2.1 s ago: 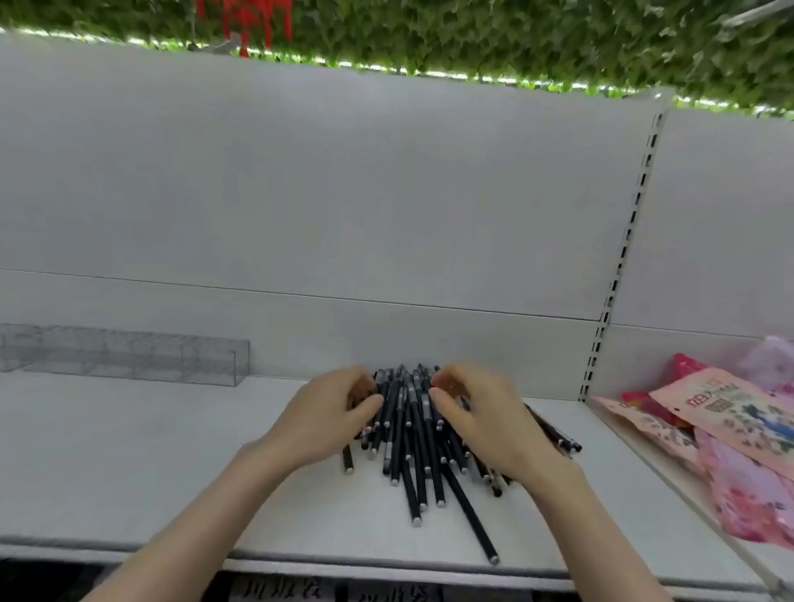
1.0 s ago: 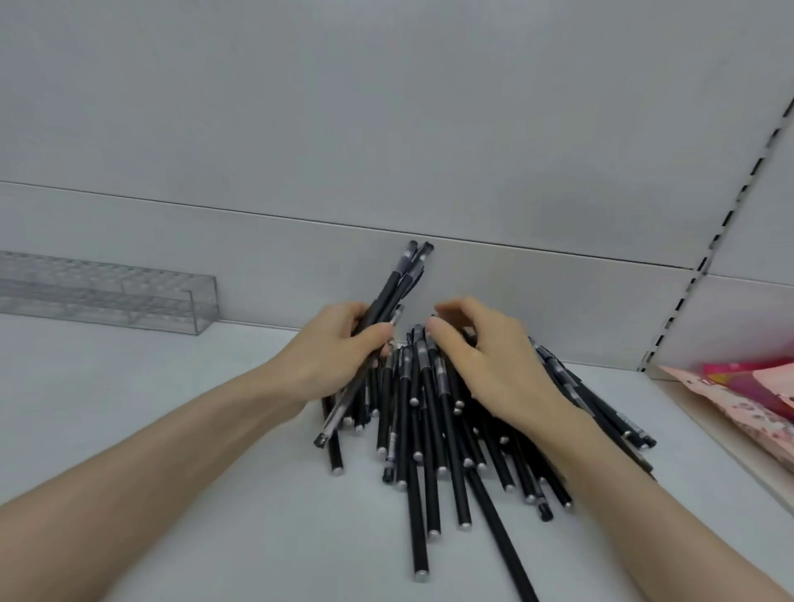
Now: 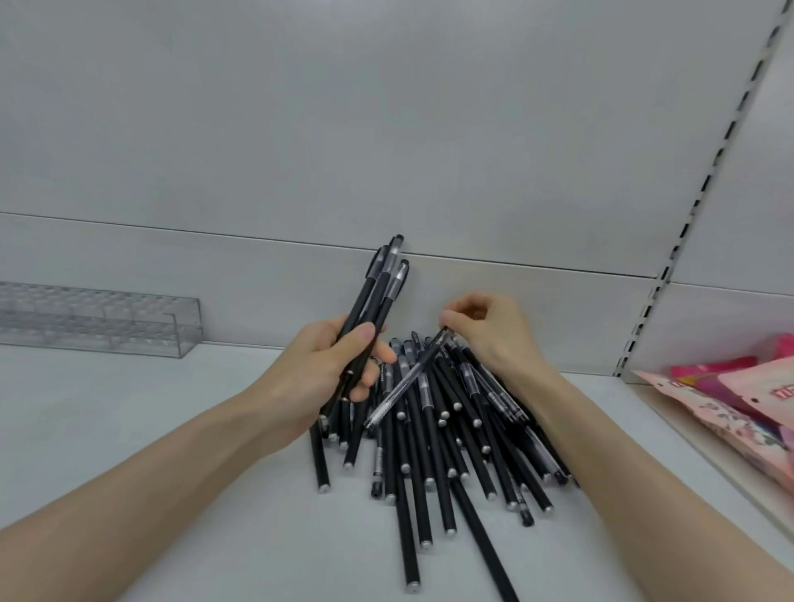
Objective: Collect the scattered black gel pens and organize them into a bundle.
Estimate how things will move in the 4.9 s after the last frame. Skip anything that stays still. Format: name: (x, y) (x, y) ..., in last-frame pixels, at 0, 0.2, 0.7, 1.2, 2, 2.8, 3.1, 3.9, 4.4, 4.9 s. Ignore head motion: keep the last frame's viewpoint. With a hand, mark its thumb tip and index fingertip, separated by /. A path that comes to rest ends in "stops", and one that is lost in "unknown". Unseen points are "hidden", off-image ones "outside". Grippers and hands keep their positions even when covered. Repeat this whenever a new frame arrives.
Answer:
bundle of black gel pens: (370, 320) (373, 324) (410, 318) (415, 324) (433, 346) (426, 361) (424, 355) (454, 328) (436, 346) (427, 353)
clear-barrel gel pen: (408, 379) (355, 412) stops
left hand: (372, 323)/(390, 348) (383, 330)/(406, 350) (408, 340)/(417, 362) (409, 338)/(418, 362) (361, 386)/(329, 357) (339, 323)/(336, 355) (386, 324)/(389, 364) (364, 331)/(371, 349) (357, 339)/(336, 362) (362, 379)/(319, 394)
right hand: (438, 313)/(441, 317) (419, 294)/(414, 299) (423, 284)/(413, 291) (417, 283)/(397, 301) (414, 302)/(414, 307) (397, 311)/(390, 311) (390, 294)/(414, 322) (440, 276)/(432, 292) (422, 283)/(410, 306) (405, 294)/(401, 304)

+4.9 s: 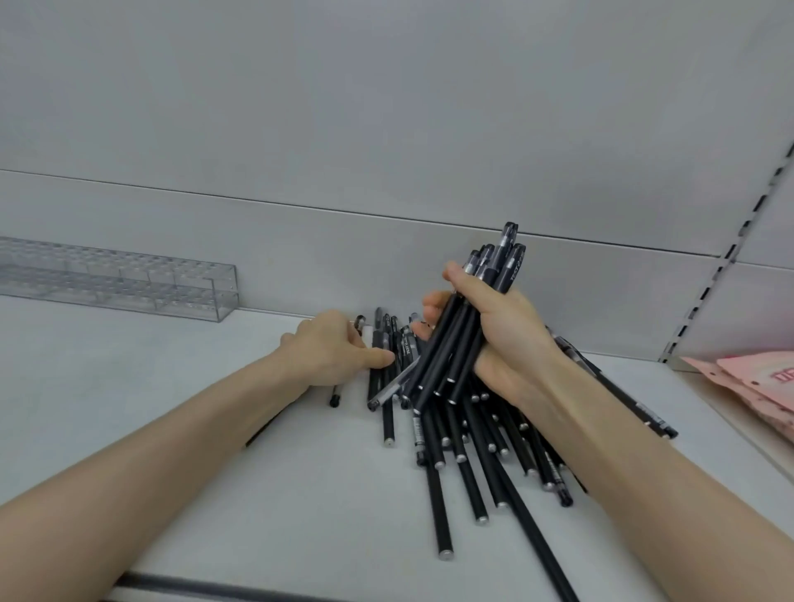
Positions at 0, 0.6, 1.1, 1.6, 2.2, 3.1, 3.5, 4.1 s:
bundle of black gel pens: (462, 325) (458, 328) (463, 327) (462, 323) (455, 337) (460, 345) (468, 323) (465, 310)
black gel pen: (263, 429) (263, 429) (332, 354) (400, 345) hidden hidden hidden hidden
black gel pen: hidden hidden hidden hidden (378, 392) (364, 388) (377, 358) (398, 314)
left hand: (394, 350)/(351, 361) (390, 332)/(358, 347) (371, 323)/(360, 331) (429, 310)/(401, 307) (401, 340)/(363, 350) (405, 335)/(383, 355) (419, 310)/(432, 323) (416, 259)/(404, 253)
right hand: (442, 263)/(437, 274) (433, 267)/(438, 289) (427, 268)/(432, 293) (415, 278)/(433, 305) (421, 281)/(421, 308) (411, 317)/(408, 326) (430, 277)/(411, 283) (430, 259)/(430, 252)

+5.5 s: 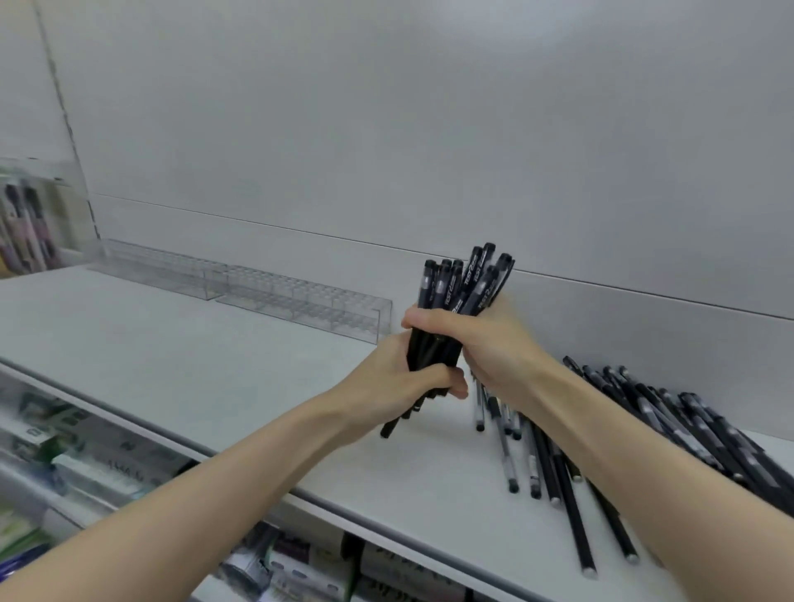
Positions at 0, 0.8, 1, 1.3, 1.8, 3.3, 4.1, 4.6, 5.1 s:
bundle of black gel pens: (443, 329) (63, 288) (61, 273) (73, 273) (105, 308) (118, 304) (118, 304) hidden hidden
left hand: (460, 377)/(458, 381) (24, 321)/(13, 308) (26, 287)/(33, 286) (39, 268)/(41, 275) (36, 277)/(49, 289) (48, 212)/(77, 205) (193, 278)/(212, 285) (482, 362)/(488, 357) (589, 398)/(548, 384)
right hand: (407, 316)/(412, 324) outside/(20, 208) outside/(25, 208) (13, 230)/(48, 226) (69, 256)/(98, 257) (86, 212)/(110, 208) (255, 301)/(275, 309) (540, 356)/(545, 362) (604, 385)/(609, 386)

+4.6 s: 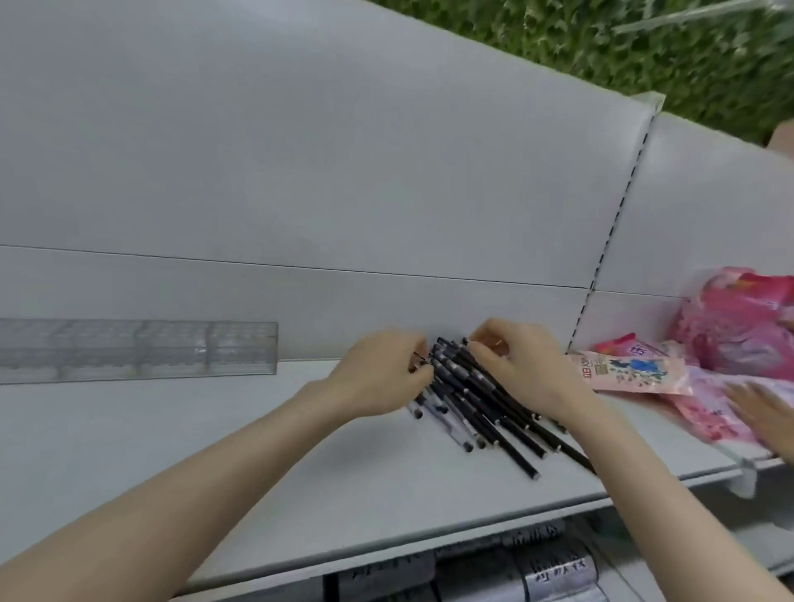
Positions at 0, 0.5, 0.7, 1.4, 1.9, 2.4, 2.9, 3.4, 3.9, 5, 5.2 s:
bundle of black gel pens: hidden hidden hidden (464, 371) (465, 364) (502, 330) (511, 332) (506, 343) (500, 344) (505, 346) (514, 348)
left hand: (428, 360)/(423, 354) (479, 364)/(444, 363) (481, 358)/(437, 352) (469, 341)/(471, 351) (476, 327)/(471, 337) (503, 289)/(502, 283) (471, 369)/(449, 376) (475, 382)/(448, 389) (451, 364)/(446, 380) (479, 403)/(444, 398) (465, 401)/(437, 400)
right hand: (470, 342)/(468, 346) (482, 352)/(481, 352) (479, 350)/(476, 349) (476, 356)/(470, 350) (480, 360)/(487, 337) (491, 329)/(480, 337) (487, 323)/(484, 334) (478, 338)/(474, 352) (475, 338)/(466, 352) (480, 350)/(472, 350) (482, 340)/(495, 356)

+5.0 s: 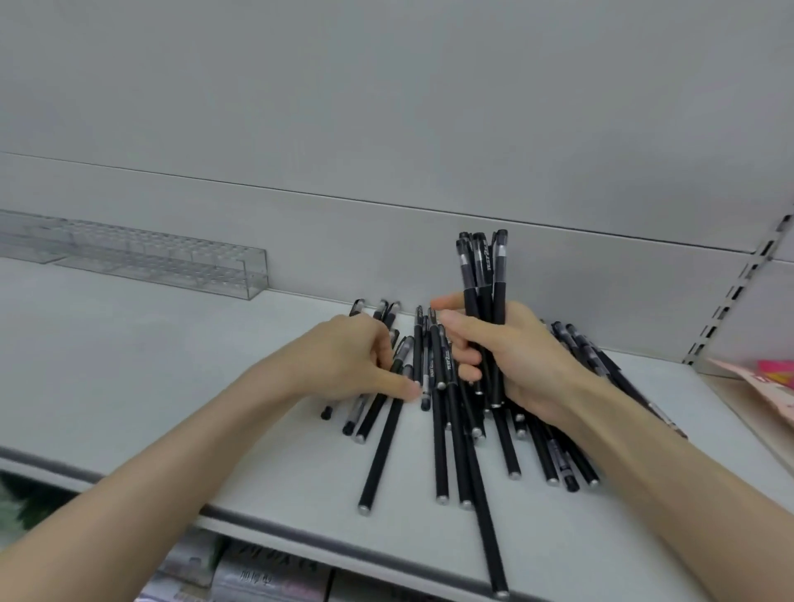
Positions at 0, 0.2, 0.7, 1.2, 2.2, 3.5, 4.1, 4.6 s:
bundle of black gel pens: (486, 317) (487, 320) (490, 324) (493, 313) (495, 310) (403, 277) (398, 309) (362, 260)
left hand: (424, 386)/(388, 367) (418, 379)/(384, 368) (406, 368)/(375, 363) (435, 261)/(429, 287) (441, 329)/(400, 325) (455, 251)/(456, 210) (440, 313)/(445, 265) (408, 215)/(405, 226)
right hand: (437, 313)/(431, 312) (439, 299)/(451, 325) (440, 310)/(434, 323) (442, 296)/(419, 302) (450, 309)/(448, 312) (356, 312)/(362, 304) (366, 362)/(365, 337) (343, 274)/(338, 291)

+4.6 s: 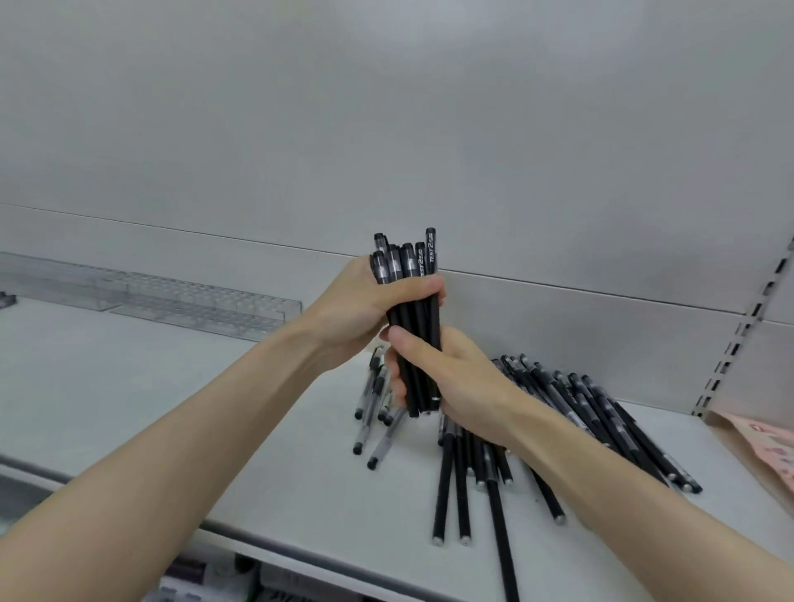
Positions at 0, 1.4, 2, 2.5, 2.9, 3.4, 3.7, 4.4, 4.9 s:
bundle of black gel pens: (412, 325) outside outside outside outside outside outside hidden hidden
left hand: (440, 282)/(436, 289) outside outside outside outside outside outside (317, 329)/(327, 333) (430, 388)/(436, 361)
right hand: (385, 330)/(377, 344) outside outside outside outside outside outside (350, 322)/(348, 339) (461, 367)/(480, 363)

